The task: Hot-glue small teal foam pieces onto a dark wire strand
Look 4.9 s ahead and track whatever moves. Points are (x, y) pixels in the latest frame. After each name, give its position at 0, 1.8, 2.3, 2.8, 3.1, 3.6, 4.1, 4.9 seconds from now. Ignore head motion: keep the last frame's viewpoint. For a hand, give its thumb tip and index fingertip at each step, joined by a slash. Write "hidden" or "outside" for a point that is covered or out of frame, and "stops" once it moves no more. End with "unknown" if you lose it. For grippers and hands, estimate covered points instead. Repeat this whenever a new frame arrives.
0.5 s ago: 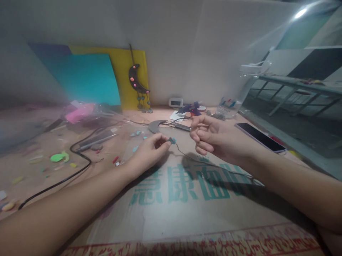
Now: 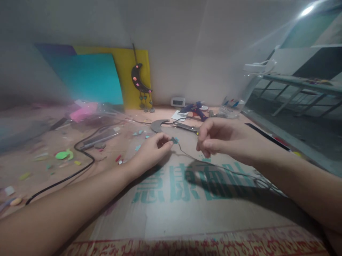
blue hot glue gun: (194, 109) (194, 109) (193, 109) (208, 100) (204, 133) (203, 142) stops

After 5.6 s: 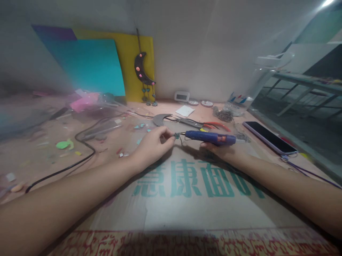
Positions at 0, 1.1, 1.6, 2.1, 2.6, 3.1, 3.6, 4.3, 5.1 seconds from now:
blue hot glue gun: (212, 138) (211, 138) (217, 130) (221, 97) (198, 104) stops
teal foam piece on dark wire strand: (177, 136) (177, 135) (176, 134) (177, 134) (178, 135) (177, 132) (178, 134) (179, 138) (182, 141)
left hand: (173, 138)/(172, 140) (173, 138)/(172, 140) (173, 136)/(171, 139) (175, 136)/(173, 139) (175, 137)/(173, 140) (174, 135)/(172, 138) (174, 137)/(173, 140) (177, 136)/(176, 139) (180, 143)/(179, 144)
right hand: (200, 143)/(207, 143) (201, 143)/(207, 144) (206, 135)/(208, 139) (214, 106)/(213, 107) (198, 108)/(198, 109) (196, 111)/(196, 111) (182, 137)/(181, 130) (180, 140)/(180, 142) (183, 136)/(184, 139)

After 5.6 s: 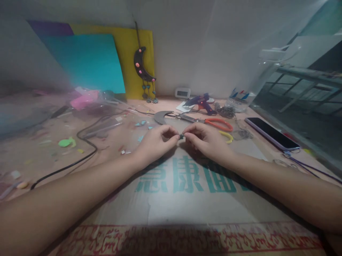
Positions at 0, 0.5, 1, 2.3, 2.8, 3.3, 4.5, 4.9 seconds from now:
right hand: (186, 135)/(185, 136) (188, 138)/(185, 123) (185, 139)/(184, 129) (189, 129)/(190, 133) (185, 136)/(186, 137) stops

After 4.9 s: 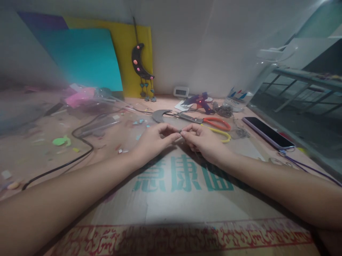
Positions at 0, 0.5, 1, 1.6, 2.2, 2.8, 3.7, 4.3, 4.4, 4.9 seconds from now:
right hand: (180, 132)/(183, 135) (180, 131)/(182, 136) (180, 132)/(183, 135) (180, 131)/(181, 136) (179, 132)/(182, 136) (181, 132)/(182, 133) (204, 109)/(205, 123) (195, 117)/(189, 117) (191, 123)/(186, 120) (184, 133)/(183, 137)

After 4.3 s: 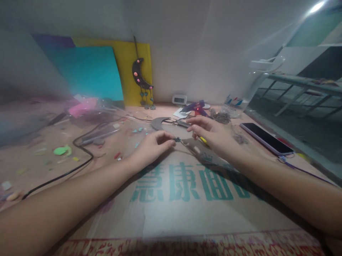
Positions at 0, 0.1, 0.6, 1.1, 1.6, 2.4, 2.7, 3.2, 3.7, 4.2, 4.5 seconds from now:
left hand: (175, 142)/(174, 141) (176, 141)/(174, 141) (178, 144)/(175, 145) (176, 141)/(175, 143) (175, 143)/(176, 141) (175, 143)/(176, 143) (176, 143)/(175, 142) (176, 143)/(175, 143) (174, 142)/(172, 145) (176, 144)/(176, 140) (170, 136)/(168, 133)
right hand: (192, 125)/(187, 125) (188, 131)/(184, 128) (181, 141)/(181, 144) (181, 140)/(180, 144) (180, 141)/(180, 144) (180, 141)/(179, 145) (180, 141)/(180, 145) (180, 142)/(179, 145) (181, 140)/(177, 141) (181, 140)/(181, 144) (182, 139)/(182, 142)

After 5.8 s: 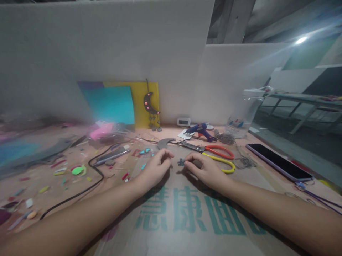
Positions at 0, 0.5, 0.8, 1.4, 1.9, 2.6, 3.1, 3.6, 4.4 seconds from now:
left hand: (169, 160)/(172, 157) (169, 158)/(173, 157) (173, 161)/(174, 159) (168, 161)/(173, 159) (171, 159)/(175, 157) (180, 168)/(180, 166) (178, 165)/(177, 167) stops
right hand: (185, 162)/(185, 165) (186, 163)/(185, 166) (185, 163)/(185, 166) (185, 163)/(185, 167) (185, 164)/(185, 166) (186, 163)/(185, 166) (184, 162)/(183, 168) (184, 163)/(184, 167) (190, 158)/(187, 156)

